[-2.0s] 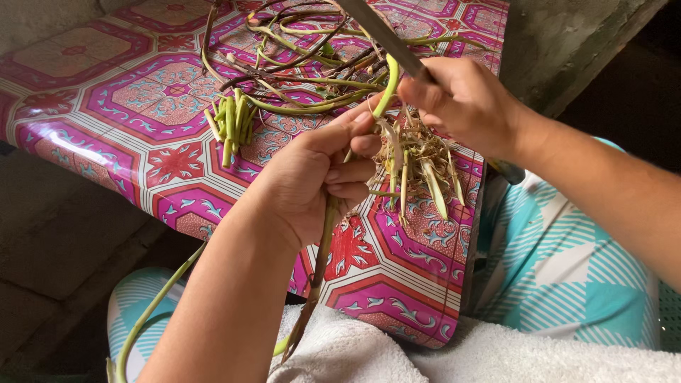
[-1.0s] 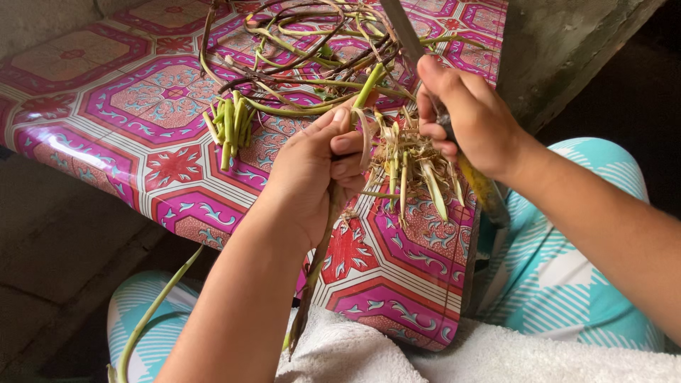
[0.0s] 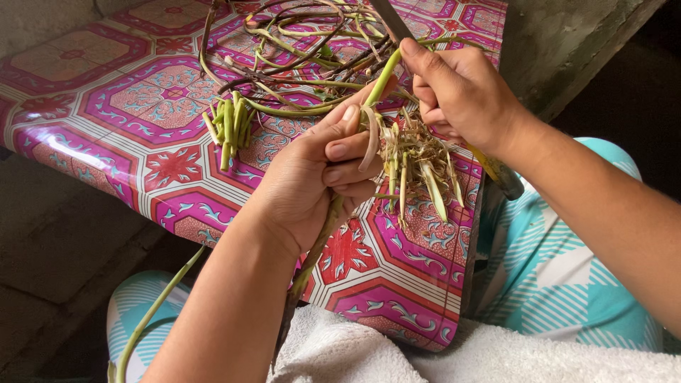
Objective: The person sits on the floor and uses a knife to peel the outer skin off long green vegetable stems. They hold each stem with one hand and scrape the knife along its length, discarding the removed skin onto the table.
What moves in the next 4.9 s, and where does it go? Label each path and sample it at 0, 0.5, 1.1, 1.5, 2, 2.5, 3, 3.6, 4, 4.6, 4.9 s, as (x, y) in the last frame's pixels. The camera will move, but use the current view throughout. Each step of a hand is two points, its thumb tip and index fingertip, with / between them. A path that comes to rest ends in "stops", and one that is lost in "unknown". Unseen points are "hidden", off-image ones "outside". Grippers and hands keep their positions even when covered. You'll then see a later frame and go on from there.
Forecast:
long knife with yellow handle: (410, 45) (415, 54) (414, 54) (412, 50) (417, 51) (414, 50) (407, 52) (420, 52) (418, 60) (413, 59) (411, 67)
long green-brown vegetable stem: (333, 215) (337, 219) (338, 194) (339, 194) (340, 193) (343, 197) (341, 196) (343, 199) (342, 204) (351, 207) (355, 207)
left hand: (354, 109)/(389, 78) (362, 86)/(360, 115) (356, 107)/(378, 121) (360, 105)/(379, 110) (364, 107)/(384, 115) (372, 115)/(387, 122) (368, 112)/(381, 114) (343, 107)/(362, 120) (339, 106)/(362, 110) (344, 115)/(363, 113) (351, 116)/(365, 116)
right hand: (413, 47)/(441, 102) (400, 58)/(409, 99) (400, 60)/(414, 101) (407, 55)/(418, 103) (407, 58)/(421, 104) (407, 56)/(422, 106) (406, 61)/(420, 108) (410, 69)/(425, 106) (402, 65)/(421, 108) (392, 63)/(411, 87) (380, 70)/(405, 90)

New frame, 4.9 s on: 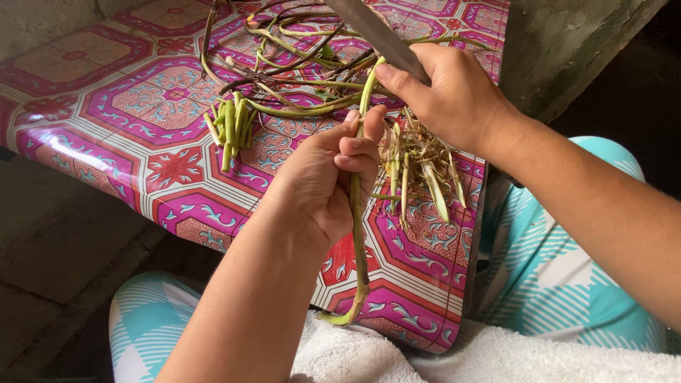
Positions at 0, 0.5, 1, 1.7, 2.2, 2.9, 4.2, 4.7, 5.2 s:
long knife with yellow handle: (413, 67) (416, 67) (420, 66) (420, 67) (422, 61) (422, 62) (442, 56) (416, 72) (411, 88)
left hand: (353, 116)/(367, 117) (356, 116)/(382, 109) (363, 115)/(385, 110) (363, 108)/(389, 101) (363, 111)/(390, 104) (365, 113)/(391, 102) (359, 116)/(367, 120) (360, 123)/(365, 127) (361, 131)/(365, 120)
right hand: (382, 70)/(407, 90) (387, 72)/(409, 88) (391, 70)/(419, 95) (392, 72)/(414, 98) (395, 65)/(426, 95) (395, 63)/(420, 98) (428, 66)/(456, 112) (417, 82)/(431, 99) (410, 97)/(426, 109)

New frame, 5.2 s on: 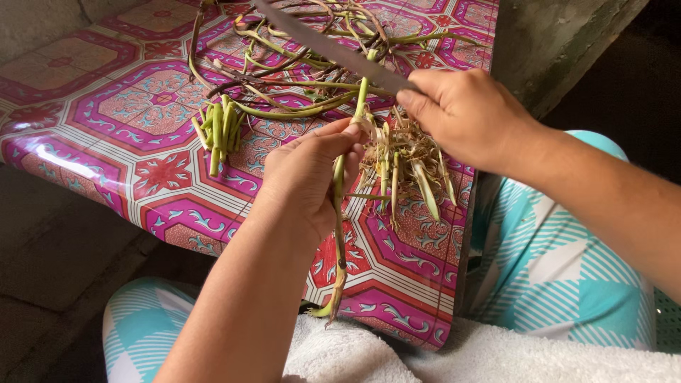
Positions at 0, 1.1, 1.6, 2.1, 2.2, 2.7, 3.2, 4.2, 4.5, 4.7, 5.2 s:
long knife with yellow handle: (402, 87) (381, 124) (379, 136) (382, 134) (387, 118) (434, 56) (406, 98) (398, 124) (420, 79) (404, 104) (390, 127)
long green-brown vegetable stem: (338, 211) (334, 215) (332, 220) (330, 220) (327, 218) (318, 216) (321, 212) stops
left hand: (352, 131)/(357, 120) (352, 130)/(349, 117) (349, 135)/(340, 123) (347, 127)/(349, 121) (348, 124)/(355, 120) (340, 122)/(356, 123) (342, 117)/(343, 116) (355, 118)/(346, 110) (342, 123)/(359, 127) (339, 122)/(356, 128) (339, 124)/(352, 125)
right hand: (401, 97)/(418, 108) (387, 137)/(402, 147) (381, 147)/(386, 150) (386, 149)/(387, 146) (391, 130)/(397, 137) (420, 63)/(428, 92) (402, 109)/(415, 135) (398, 139)/(421, 157) (411, 89)/(428, 114) (411, 119)/(426, 138) (393, 140)/(411, 152)

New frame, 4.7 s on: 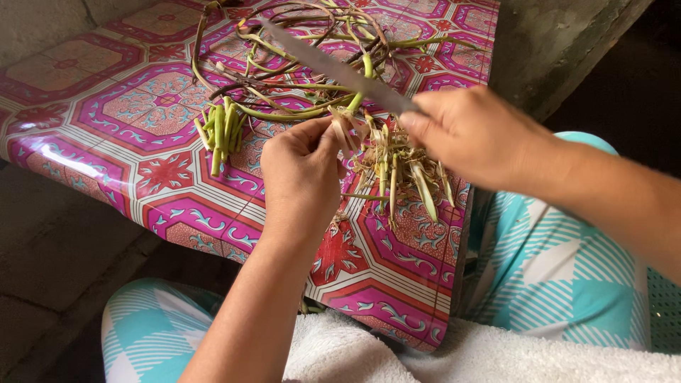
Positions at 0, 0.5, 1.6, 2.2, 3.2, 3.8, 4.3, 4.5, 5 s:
long knife with yellow handle: (404, 106) (391, 129) (401, 99) (398, 101) (435, 83) (416, 86) (398, 109) (410, 86) (412, 85)
left hand: (339, 124)/(357, 129) (339, 126)/(352, 127) (348, 131)/(349, 127) (346, 139)/(345, 133) (347, 149)/(351, 148) (346, 131)/(366, 147) (346, 122)/(365, 136) (346, 121)/(365, 144) (350, 124)/(361, 129)
right hand: (411, 121)/(426, 140) (393, 141)/(411, 154) (408, 115)/(424, 130) (398, 115)/(413, 132) (427, 91)/(436, 117) (408, 95)/(418, 120) (407, 127)/(416, 138) (398, 96)/(412, 123) (399, 93)/(414, 120)

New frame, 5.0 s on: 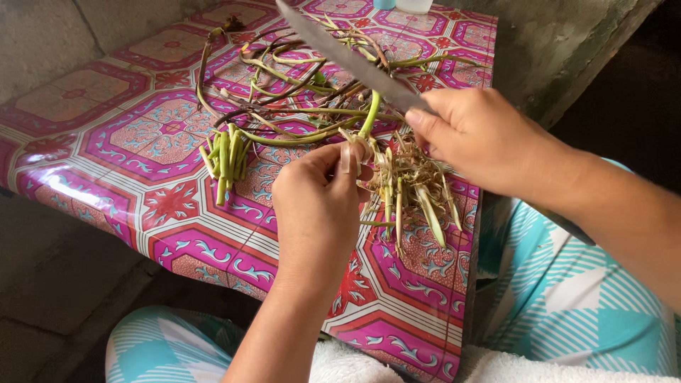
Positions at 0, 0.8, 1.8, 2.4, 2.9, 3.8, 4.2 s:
long knife with yellow handle: (415, 105) (413, 110) (400, 129) (390, 148) (386, 151) (386, 140) (375, 137)
long green-brown vegetable stem: (334, 226) (328, 230) (328, 234) (328, 234) (324, 231) (317, 224) (325, 226)
left hand: (353, 146)/(364, 150) (343, 147)/(362, 165) (340, 152)/(356, 175) (338, 154)/(352, 177) (334, 145)/(349, 171) (307, 135)/(334, 162) (337, 135)/(347, 149)
right hand: (401, 114)/(418, 139) (402, 122)/(415, 149) (395, 139)/(408, 162) (385, 158)/(403, 183) (394, 164)/(404, 187) (365, 121)/(353, 147) (356, 111)/(370, 159)

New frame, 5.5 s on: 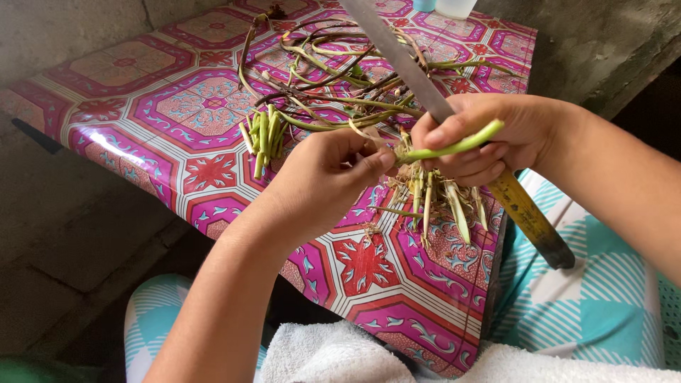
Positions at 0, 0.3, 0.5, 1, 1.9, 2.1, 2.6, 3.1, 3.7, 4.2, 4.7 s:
long knife with yellow handle: (445, 114) (461, 109) (458, 105) (429, 100) (408, 107) (414, 125) (435, 127) (469, 117) (458, 113) (477, 107) (433, 125)
long green-brown vegetable stem: (325, 207) (333, 209) (335, 207) (318, 202) (330, 202) (341, 209) (357, 207) (334, 207) (332, 216) (329, 212) (331, 209)
short curved peeled green stem piece: (455, 146) (461, 145) (452, 141) (404, 118) (307, 139) (290, 143) stops
left hand: (390, 159)/(382, 162) (387, 142)/(392, 150) (383, 137)/(390, 149) (347, 120)/(359, 130) (324, 154)/(335, 131) (348, 153)/(341, 136) (378, 153)/(367, 145) (364, 164)/(356, 148) (358, 158)/(359, 151) (365, 150)/(365, 155) (364, 146)/(371, 152)
right hand: (434, 140)/(436, 161) (434, 128)/(426, 151) (432, 114)/(434, 139) (397, 88)/(393, 113) (399, 87)/(391, 102) (407, 112)/(402, 129) (399, 150)/(405, 144) (438, 128)/(448, 126) (426, 127)/(418, 110) (434, 123)/(444, 113) (412, 125)/(429, 166)

